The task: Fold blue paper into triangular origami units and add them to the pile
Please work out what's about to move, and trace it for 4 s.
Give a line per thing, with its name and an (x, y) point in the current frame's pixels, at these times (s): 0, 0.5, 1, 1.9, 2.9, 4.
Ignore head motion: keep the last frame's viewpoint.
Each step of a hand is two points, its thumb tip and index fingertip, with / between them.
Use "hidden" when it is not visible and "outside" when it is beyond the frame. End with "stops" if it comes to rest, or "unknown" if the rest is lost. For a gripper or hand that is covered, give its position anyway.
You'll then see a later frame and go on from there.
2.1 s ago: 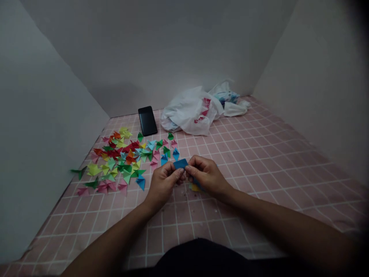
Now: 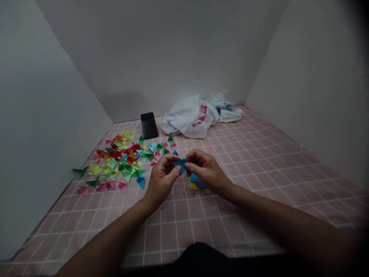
left hand: (183, 167)/(179, 161) (183, 168)/(180, 166) (183, 168)/(181, 168) (178, 168)/(178, 167) (182, 163)/(180, 165) (182, 164)/(181, 169)

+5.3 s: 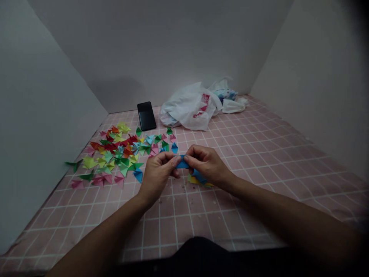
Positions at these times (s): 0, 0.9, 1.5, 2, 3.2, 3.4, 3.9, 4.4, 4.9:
blue origami paper: (182, 163) (181, 163) (179, 163) (181, 161) (181, 161) (182, 162) (182, 158) (181, 151) (181, 152)
left hand: (182, 157)/(179, 160) (183, 157)/(179, 162) (176, 151)/(174, 168) (179, 156)/(176, 165) (178, 155)/(179, 159) (181, 158)/(179, 159) (180, 158)/(178, 157) (179, 158)/(177, 155) (179, 159)/(177, 158)

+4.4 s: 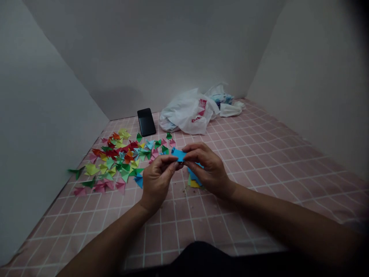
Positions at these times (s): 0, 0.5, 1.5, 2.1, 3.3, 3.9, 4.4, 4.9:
blue origami paper: (180, 155) (180, 157) (180, 158) (180, 159) (181, 160) (182, 161) (181, 165) (179, 159)
left hand: (178, 162)/(176, 159) (178, 164)/(177, 162) (181, 164)/(173, 161) (181, 164)/(169, 160) (180, 162)/(170, 158) (184, 166)/(184, 158) (182, 165)/(181, 165) (184, 165)/(182, 165)
right hand: (186, 161)/(184, 162) (185, 162)/(185, 164) (183, 163)/(187, 164) (182, 166)/(188, 166) (180, 169)/(187, 157) (184, 163)/(188, 154) (181, 160)/(186, 167) (182, 163)/(187, 166)

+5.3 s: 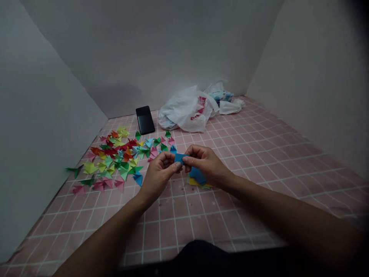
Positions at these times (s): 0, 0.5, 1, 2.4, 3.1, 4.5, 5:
left hand: (182, 164)/(177, 162) (181, 162)/(174, 155) (181, 162)/(174, 155) (181, 162)/(173, 158) (180, 161)/(173, 157) (178, 162)/(177, 161) (180, 161)/(173, 160)
right hand: (181, 160)/(186, 161) (180, 160)/(183, 154) (180, 160)/(182, 155) (180, 160)/(182, 154) (180, 161)/(182, 155) (185, 163)/(181, 163) (182, 162)/(182, 158)

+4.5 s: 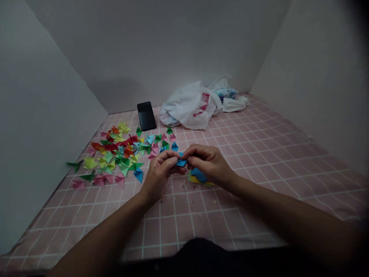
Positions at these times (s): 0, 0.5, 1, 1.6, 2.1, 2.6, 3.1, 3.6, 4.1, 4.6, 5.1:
left hand: (181, 159)/(179, 159) (183, 159)/(176, 157) (180, 159)/(174, 157) (179, 160)/(182, 157) (182, 160)/(183, 158) (182, 160)/(181, 158) (183, 161)/(181, 158) (183, 158)/(177, 153) (178, 154)/(175, 148) (185, 157)/(181, 163) (185, 159)/(183, 160)
right hand: (187, 160)/(183, 160) (185, 159)/(185, 155) (187, 159)/(187, 153) (187, 162)/(187, 151) (186, 162)/(186, 152) (187, 161)/(187, 151) (185, 156)/(185, 151) (185, 160)/(185, 155) (184, 159)/(188, 153) (183, 158)/(188, 155) (183, 157)/(185, 154)

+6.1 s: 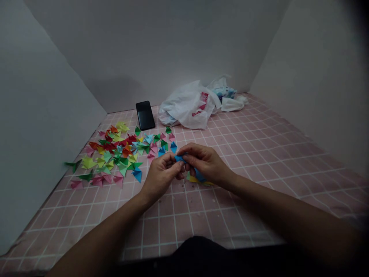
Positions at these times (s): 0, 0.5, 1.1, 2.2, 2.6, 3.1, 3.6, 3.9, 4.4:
left hand: (185, 162)/(182, 166) (184, 165)/(181, 167) (184, 167)/(181, 169) (184, 163)/(181, 164) (180, 156)/(180, 159) (182, 157)/(179, 160) stops
right hand: (182, 157)/(178, 155) (182, 161)/(182, 159) (183, 160)/(184, 157) (185, 161)/(186, 161) (184, 159)/(187, 159) stops

